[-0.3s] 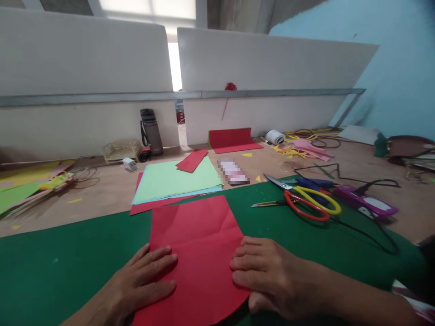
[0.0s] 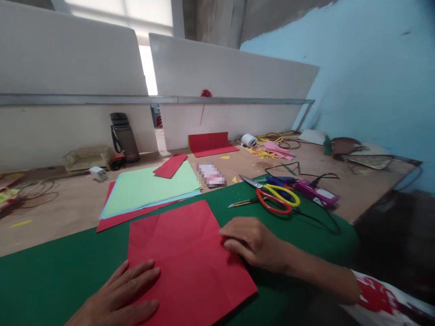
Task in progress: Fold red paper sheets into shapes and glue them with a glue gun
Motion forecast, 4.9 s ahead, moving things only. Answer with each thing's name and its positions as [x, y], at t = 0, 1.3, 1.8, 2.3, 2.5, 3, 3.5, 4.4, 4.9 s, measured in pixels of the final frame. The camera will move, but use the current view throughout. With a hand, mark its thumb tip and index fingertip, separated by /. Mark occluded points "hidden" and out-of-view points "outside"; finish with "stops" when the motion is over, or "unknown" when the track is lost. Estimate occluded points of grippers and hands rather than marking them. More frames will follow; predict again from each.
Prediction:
scissors with red and yellow handles: [271, 193] [213, 201] [191, 188] [185, 186] [185, 185] [182, 184] stops
left hand: [134, 308]/[155, 301] [144, 325]/[154, 314] unknown

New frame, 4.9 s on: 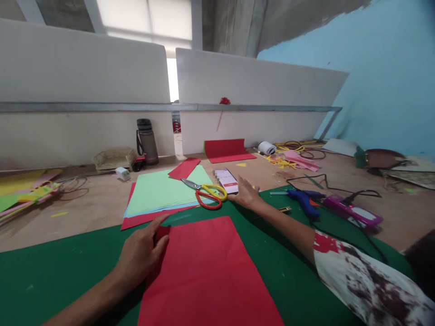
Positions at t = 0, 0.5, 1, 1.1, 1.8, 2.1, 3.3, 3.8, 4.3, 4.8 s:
large creased red paper sheet: [203, 270] [203, 269] [202, 267] [202, 268] [199, 268] [201, 266] [203, 293] [199, 291] [197, 286] [198, 285]
black smartphone: [227, 181] [228, 178] [229, 173] stops
left hand: [163, 234]/[165, 215] [164, 234]/[164, 215] [164, 234]/[163, 217] [165, 234]/[163, 216] [164, 234]/[163, 215] [163, 231]/[164, 210] [144, 230]/[143, 221] [159, 239]/[156, 218] [157, 243]/[155, 221] [156, 245]/[156, 222]
right hand: [227, 196]/[236, 176] [225, 189]/[238, 174] [226, 184]/[237, 170] [220, 190]/[226, 175] [196, 283]/[193, 236] [195, 275]/[196, 233] [227, 219]/[220, 213] [220, 227]/[215, 216] [217, 231]/[214, 223] [274, 193]/[277, 191]

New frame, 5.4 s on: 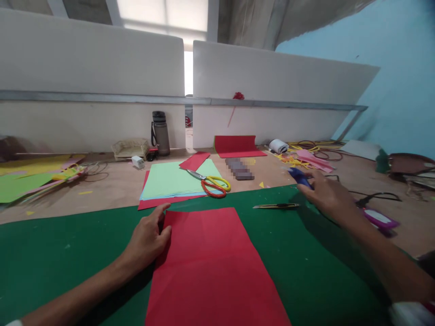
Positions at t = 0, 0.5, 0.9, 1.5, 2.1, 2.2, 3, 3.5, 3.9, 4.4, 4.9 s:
large creased red paper sheet: [209, 264] [197, 259] [209, 263] [209, 268] [208, 268] [208, 267] [209, 257] stops
blue hot glue gun: [301, 178] [229, 185] [218, 196] [220, 198] [222, 197] [223, 196] [212, 186] [201, 190] [204, 197] [207, 199] [207, 200]
left hand: [168, 224]/[169, 205] [158, 221]/[159, 202] [172, 221]/[171, 202] [164, 224]/[164, 201] [166, 225]/[166, 206] [166, 225]/[166, 206] [219, 206]/[219, 196] [211, 199]/[213, 202] [214, 202]/[215, 208] [216, 205]/[215, 212] [218, 206]/[217, 215]
right hand: [297, 185]/[300, 175] [230, 197]/[230, 197] [218, 211]/[219, 210] [222, 215]/[213, 207] [225, 209]/[217, 211] [225, 208]/[217, 210] [212, 187]/[200, 190] [229, 200]/[227, 182] [236, 201]/[229, 198] [236, 203]/[229, 203] [237, 205]/[230, 204]

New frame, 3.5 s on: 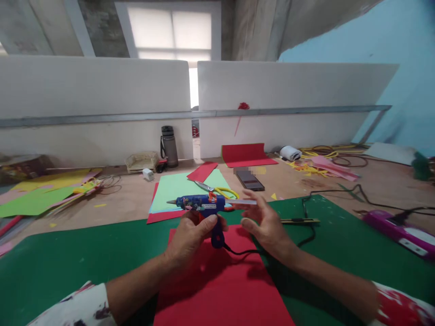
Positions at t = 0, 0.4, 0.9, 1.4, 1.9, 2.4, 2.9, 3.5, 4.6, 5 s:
blue hot glue gun: [206, 206] [210, 213] [213, 216] stops
left hand: [217, 215]/[219, 218] [219, 219]/[222, 224] [221, 222]/[222, 229] [224, 224]/[224, 232] [223, 225]/[223, 230] stops
right hand: [236, 216]/[234, 196] [244, 217]/[236, 213] [243, 219]/[236, 219] [244, 221]/[237, 220] [242, 220]/[236, 222] stops

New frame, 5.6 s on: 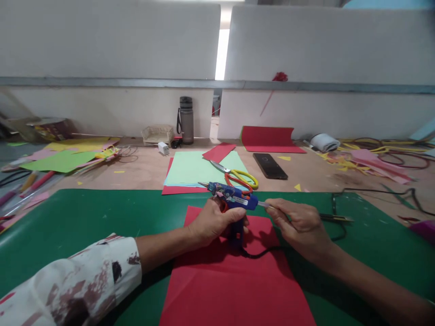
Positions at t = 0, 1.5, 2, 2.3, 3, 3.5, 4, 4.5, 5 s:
blue hot glue gun: [235, 200] [249, 190] stops
left hand: [251, 210]/[245, 213] [236, 243]/[247, 244] [236, 243]/[245, 245] stops
right hand: [268, 208]/[260, 212] [250, 192]/[237, 204] [248, 190]/[240, 201] [247, 191]/[239, 201] [245, 190]/[240, 202] stops

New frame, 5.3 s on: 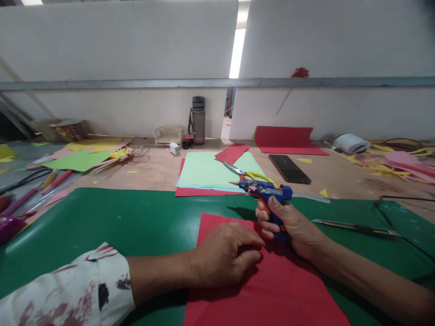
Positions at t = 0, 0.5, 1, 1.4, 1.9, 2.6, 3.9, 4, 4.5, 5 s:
large creased red paper sheet: [256, 276] [256, 276] [256, 276] [256, 276] [256, 276] [259, 298] [244, 278] stops
blue hot glue gun: [271, 194] [271, 193] [271, 194] [271, 193] [275, 191] [298, 200] [282, 198] stops
left hand: [262, 255]/[269, 261] [262, 255]/[269, 260] [262, 255]/[268, 261] [263, 256]/[269, 259] [257, 269]/[256, 266] outside/[248, 267] [203, 219]/[205, 218] [202, 219]/[205, 218] [201, 219]/[205, 219] [201, 219]/[203, 220]
right hand: [267, 197]/[263, 210] [267, 196]/[263, 210] [266, 195]/[262, 210] [266, 196]/[263, 211] [269, 192]/[267, 207] [284, 211]/[291, 223] [273, 204]/[278, 219] stops

